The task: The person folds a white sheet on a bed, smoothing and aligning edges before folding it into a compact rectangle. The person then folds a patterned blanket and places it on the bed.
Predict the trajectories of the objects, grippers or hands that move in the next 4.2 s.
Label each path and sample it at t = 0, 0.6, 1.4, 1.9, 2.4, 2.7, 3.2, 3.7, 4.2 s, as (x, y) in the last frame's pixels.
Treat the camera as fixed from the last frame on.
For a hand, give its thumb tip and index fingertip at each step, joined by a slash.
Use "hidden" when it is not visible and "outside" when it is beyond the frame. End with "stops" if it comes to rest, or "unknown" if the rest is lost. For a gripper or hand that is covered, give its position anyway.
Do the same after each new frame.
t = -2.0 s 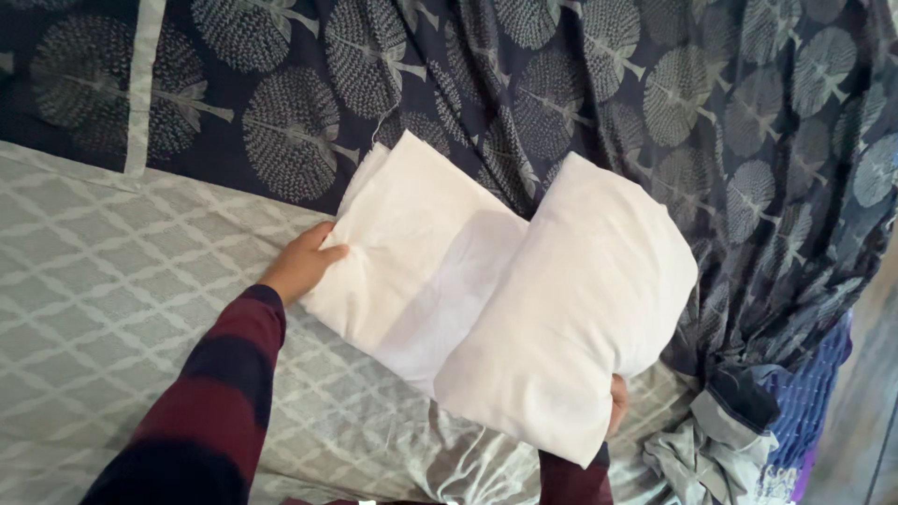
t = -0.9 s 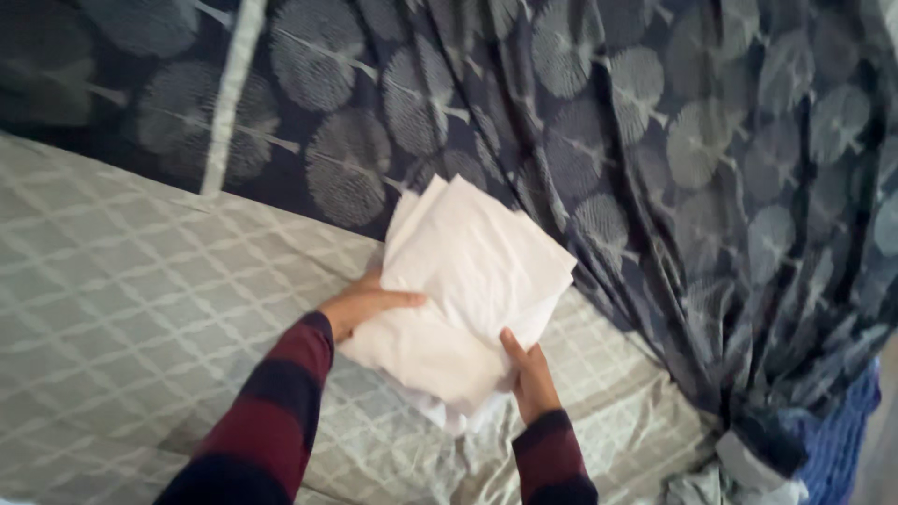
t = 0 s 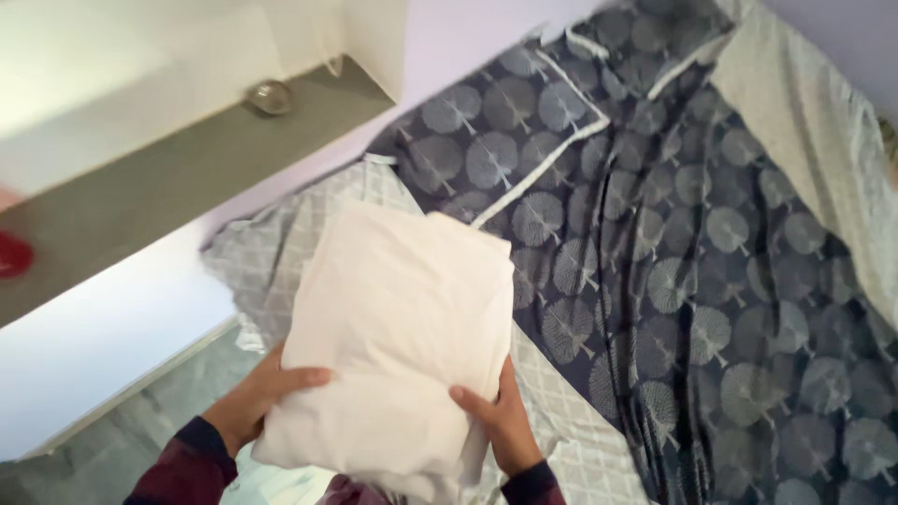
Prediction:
folded white sheet: (393, 351) (65, 102) outside (31, 58) hidden hidden hidden hidden hidden
navy tree-patterned bedsheet with grey borders: (695, 309) (695, 309) (695, 309) (695, 309) (695, 309) (556, 346) (559, 339) (586, 298) (591, 320)
left hand: (326, 375)/(333, 340) outside outside (282, 253)/(285, 252) (359, 363)/(350, 355) (347, 372)/(336, 371) (344, 349)/(345, 342) (414, 248)/(425, 249) (380, 274)/(395, 260)
right hand: (452, 392)/(481, 339) (50, 210)/(177, 126) (155, 130)/(206, 102) (330, 251)/(344, 233) (393, 341)/(399, 332) (417, 381)/(420, 374) (402, 404)/(409, 391) (407, 366)/(445, 373) (508, 388)/(501, 376)

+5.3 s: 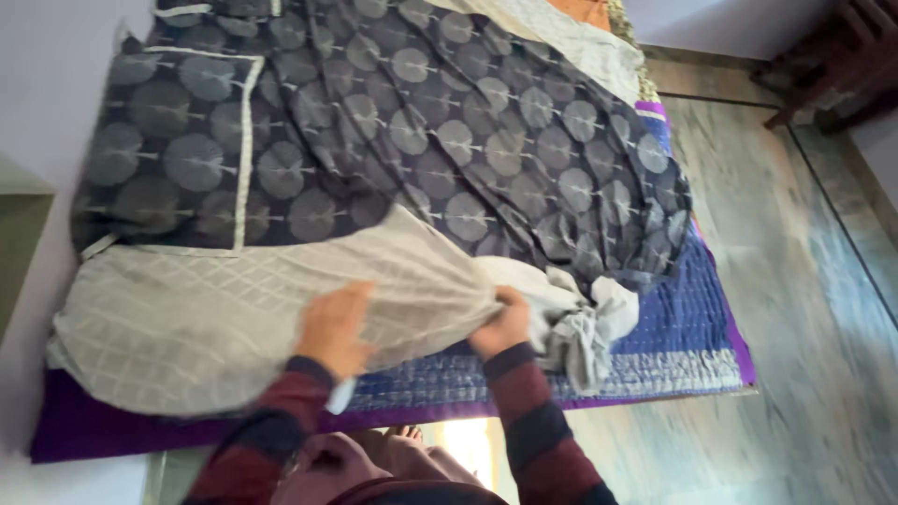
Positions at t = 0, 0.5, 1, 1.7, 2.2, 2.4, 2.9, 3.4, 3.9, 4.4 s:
navy tree-patterned bedsheet with grey borders: (414, 161) (433, 138) (426, 117) (521, 109) (550, 31) (497, 116) (511, 37) (461, 113) (467, 135) (443, 98)
left hand: (363, 339)/(359, 284) (418, 245)/(425, 241) (426, 224)/(424, 152) (587, 175)/(595, 154) (496, 86)/(504, 49) (463, 225)/(457, 221) (463, 37)/(459, 8) (412, 165)/(407, 167) (405, 263)/(399, 267) (341, 148)/(326, 126)
right hand: (493, 292)/(469, 274) (518, 285)/(461, 282) (585, 212)/(570, 198) (689, 230)/(640, 207) (778, 95)/(792, 82) (645, 250)/(648, 247) (766, 55)/(769, 45) (633, 190)/(629, 179) (606, 232)/(600, 226) (604, 105)/(603, 89)

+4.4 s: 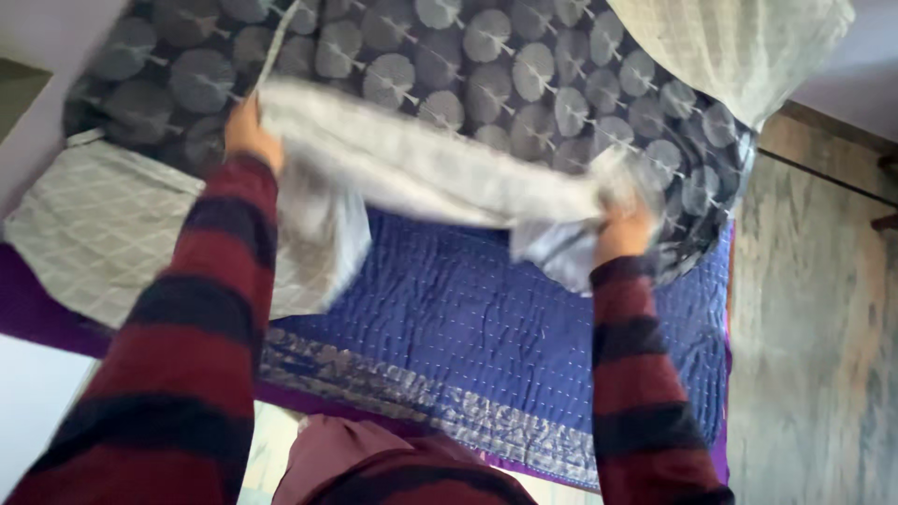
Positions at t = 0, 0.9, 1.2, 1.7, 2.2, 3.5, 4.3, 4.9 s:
navy tree-patterned bedsheet with grey borders: (435, 112) (383, 106) (365, 101) (369, 97) (424, 94) (475, 129) (423, 106) (430, 105)
navy tree-patterned pillowcase: (175, 70) (175, 70) (175, 70) (175, 70) (158, 6) outside outside outside
left hand: (277, 129)/(265, 99) (172, 304)/(165, 294) (141, 290)/(142, 278) (168, 282)/(170, 275) (251, 317)/(252, 315) (368, 275)/(363, 281) (419, 247)/(409, 173) (362, 160)/(363, 105)
right hand: (609, 202)/(620, 181) (372, 288)/(370, 273) (290, 277)/(287, 259) (227, 259)/(230, 243) (241, 217)/(244, 212) (392, 194)/(458, 152) (554, 193)/(557, 147) (542, 215)/(571, 195)

